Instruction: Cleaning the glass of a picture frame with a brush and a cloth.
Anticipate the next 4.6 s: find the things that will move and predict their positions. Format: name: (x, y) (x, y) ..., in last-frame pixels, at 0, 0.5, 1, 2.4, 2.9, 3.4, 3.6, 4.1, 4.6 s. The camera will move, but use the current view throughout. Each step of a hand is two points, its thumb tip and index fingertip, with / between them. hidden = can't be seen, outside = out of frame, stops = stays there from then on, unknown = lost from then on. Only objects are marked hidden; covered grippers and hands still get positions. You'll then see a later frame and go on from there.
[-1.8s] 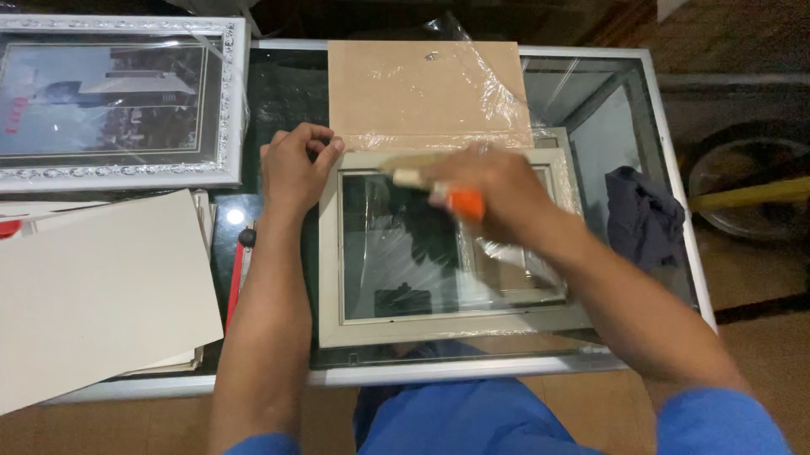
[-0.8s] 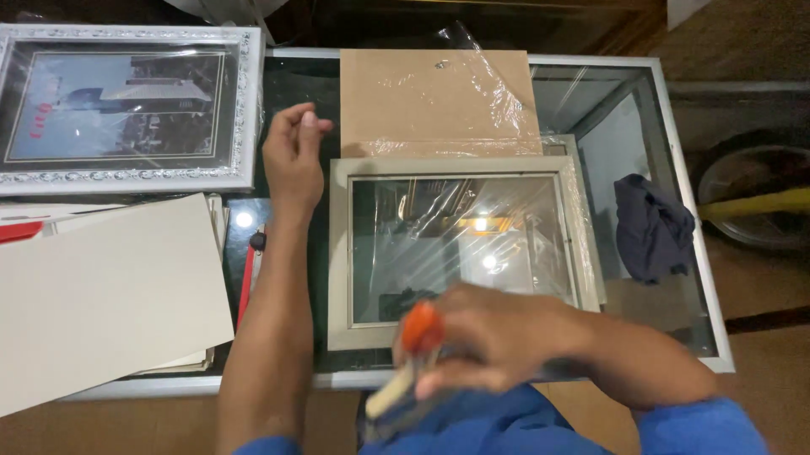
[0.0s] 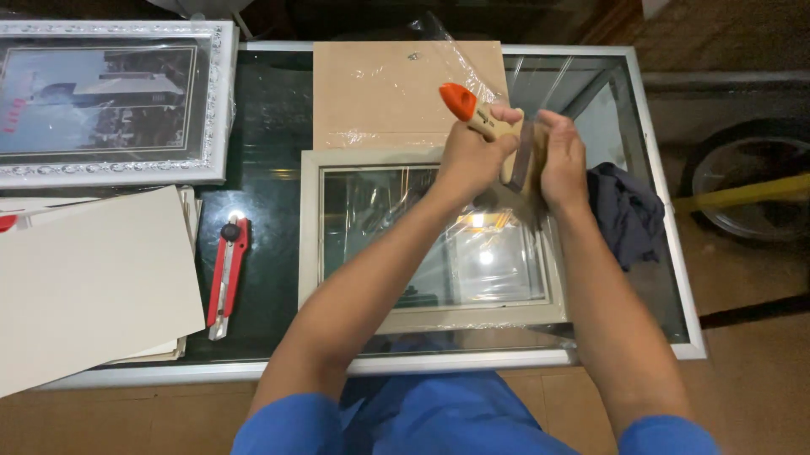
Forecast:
paintbrush with orange-tipped handle: (499, 136) (212, 127) (478, 183) (401, 251) (232, 264) (540, 60) (602, 72) (599, 82) (599, 82)
dark navy cloth: (625, 212) (625, 212) (625, 212) (625, 212) (625, 212) (625, 212) (625, 212) (604, 209) (563, 189)
left hand: (518, 145)/(519, 119) (240, 140)/(244, 112) (492, 189)/(500, 167) (421, 265)/(429, 242) (267, 270)/(259, 236) (348, 132)/(324, 103) (315, 153)/(311, 145) stops
right hand: (564, 118)/(541, 110) (555, 124)/(539, 119) (549, 128)/(528, 128) (547, 125)/(526, 144) (508, 155)/(517, 133) (504, 111)/(568, 33) (574, 104)/(623, 85) (584, 203)/(622, 174) (593, 194)/(606, 161)

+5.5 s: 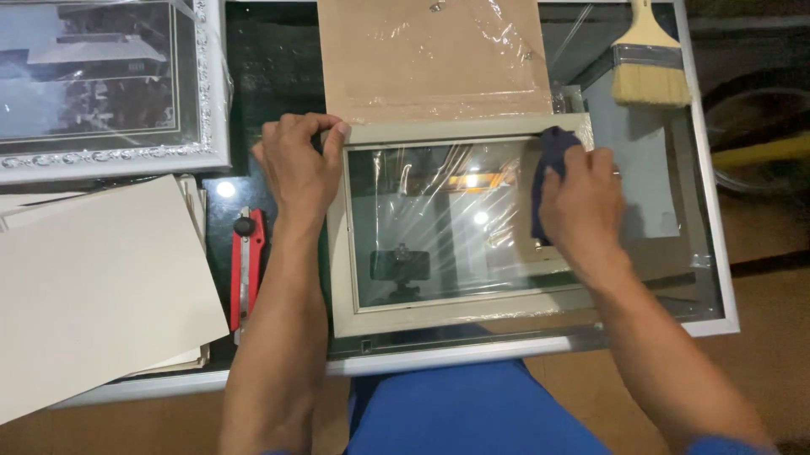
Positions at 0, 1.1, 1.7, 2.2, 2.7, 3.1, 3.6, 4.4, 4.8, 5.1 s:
dark navy cloth: (552, 177) (547, 179) (499, 205) (513, 189) (503, 207) (504, 204) (508, 207) (363, 187) (523, 160) (355, 189)
left hand: (346, 130)/(338, 129) (345, 133)/(339, 132) (345, 131)/(340, 130) (488, 224)/(468, 135) (499, 239)/(455, 191) (481, 207)/(462, 238) (480, 207)/(482, 254) (341, 141)/(328, 134) (339, 136)/(327, 133) (336, 134)/(328, 136)
right hand: (549, 176)/(565, 168) (532, 205)/(576, 158) (521, 191)/(537, 138) (516, 171)/(512, 142) (536, 172)/(531, 151) (539, 166)/(476, 187) (493, 222)/(519, 171) (366, 215)/(358, 164) (521, 185)/(540, 148) (383, 204)/(363, 167)

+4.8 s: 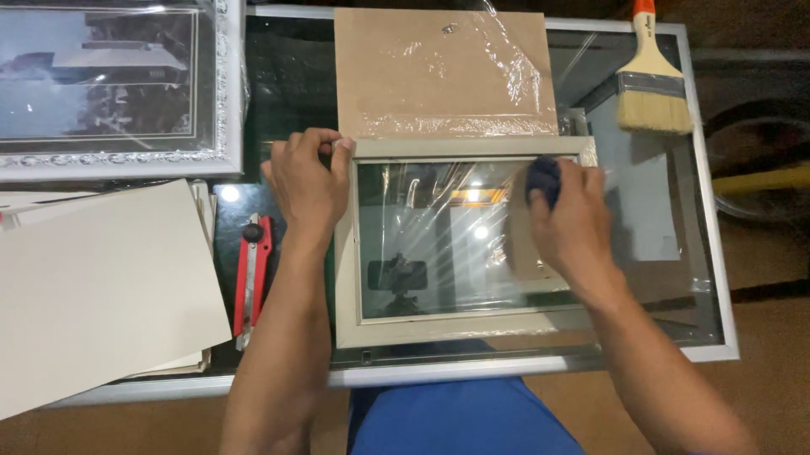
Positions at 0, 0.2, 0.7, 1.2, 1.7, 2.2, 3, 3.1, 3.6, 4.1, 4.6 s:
dark navy cloth: (544, 182) (374, 199) (537, 286) (372, 297) (546, 280) (495, 238) (563, 210) (567, 216) (457, 192) (384, 190) (377, 314)
right hand: (528, 202)/(547, 167) (391, 215)/(374, 178) (584, 311)/(523, 292) (436, 308)/(399, 287) (575, 317)/(548, 284) (491, 263)/(490, 226) (546, 221)/(565, 202) (554, 223)/(577, 207) (459, 206)/(472, 182) (384, 201)/(388, 177) (395, 328)/(380, 298)

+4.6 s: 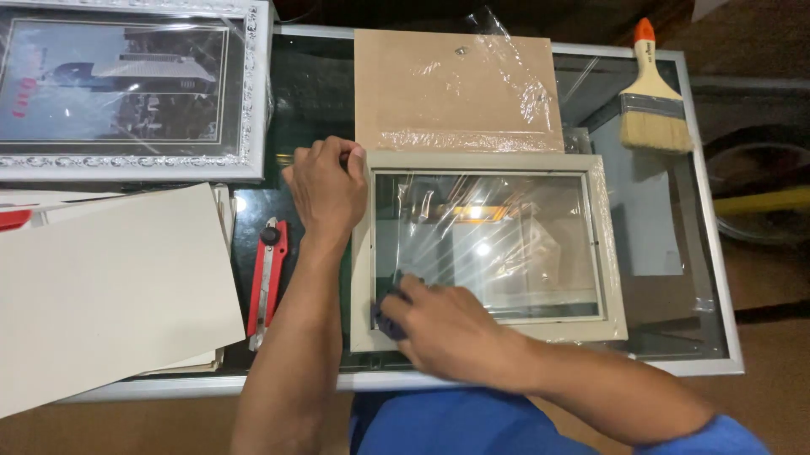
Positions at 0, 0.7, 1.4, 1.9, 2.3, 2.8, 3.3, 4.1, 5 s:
dark navy cloth: (391, 317) (572, 195) (584, 272) (425, 210) (552, 204) (383, 186) (561, 214) (566, 240) (526, 279)
left hand: (359, 154)/(355, 155) (359, 154)/(354, 157) (373, 159)/(356, 156) (377, 166)/(354, 158) (375, 167)/(353, 159) (371, 166)/(348, 158) stops
right hand: (408, 332)/(394, 302) (571, 199)/(568, 177) (599, 293)/(573, 259) (429, 233)/(422, 202) (548, 218)/(551, 190) (393, 211)/(386, 183) (551, 235)/(557, 207) (550, 251)/(572, 233) (554, 307)/(516, 285)

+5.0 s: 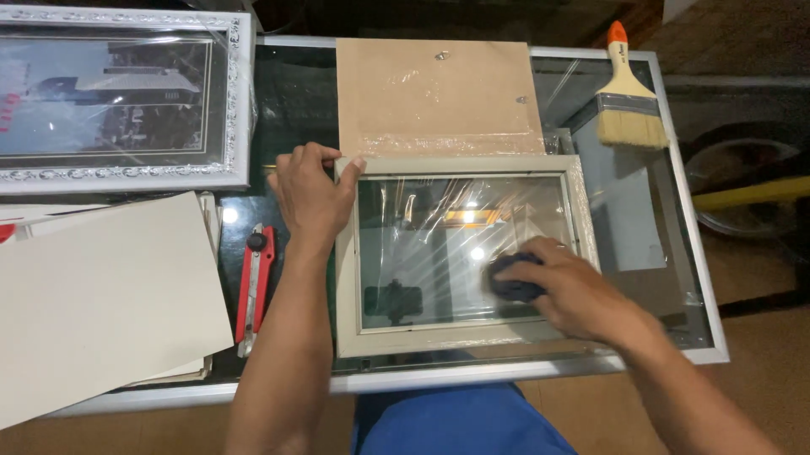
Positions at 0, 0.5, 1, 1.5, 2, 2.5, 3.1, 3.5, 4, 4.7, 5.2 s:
dark navy cloth: (514, 277) (470, 283) (405, 261) (564, 247) (386, 220) (455, 212) (556, 217) (375, 197) (501, 204) (361, 190) (416, 290)
right hand: (543, 303)/(504, 283) (502, 306)/(466, 286) (435, 285)/(398, 263) (553, 263)/(557, 234) (387, 233)/(401, 212) (451, 227)/(470, 215) (543, 223)/(561, 212) (385, 217)/(395, 194) (493, 213)/(511, 195) (366, 204)/(365, 181) (429, 319)/(418, 282)

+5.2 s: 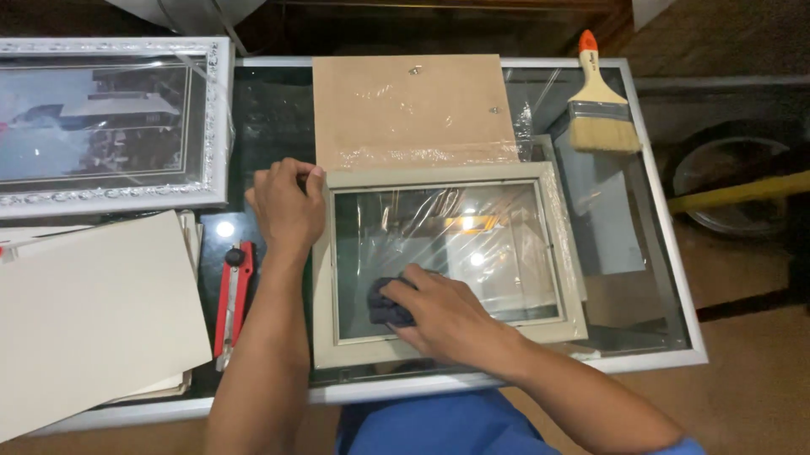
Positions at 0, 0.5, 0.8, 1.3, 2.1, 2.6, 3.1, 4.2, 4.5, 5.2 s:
dark navy cloth: (391, 302) (414, 227) (360, 208) (492, 211) (525, 220) (344, 235) (530, 277) (335, 175) (376, 197) (354, 215)
left hand: (321, 178)/(312, 182) (316, 178)/(311, 182) (322, 179)/(310, 184) (317, 177)/(310, 183) (317, 178)/(309, 182) (319, 180)/(311, 184) (314, 183)/(300, 171) (336, 191)/(319, 160) (392, 213)/(373, 205) (360, 226)/(336, 216)
right hand: (404, 330)/(394, 294) (412, 240)/(427, 221) (368, 223)/(374, 204) (481, 222)/(503, 212) (513, 220)/(535, 208) (363, 252)/(345, 233) (518, 292)/(517, 263) (514, 175)/(529, 159) (541, 165)/(531, 163) (530, 173)/(528, 168)

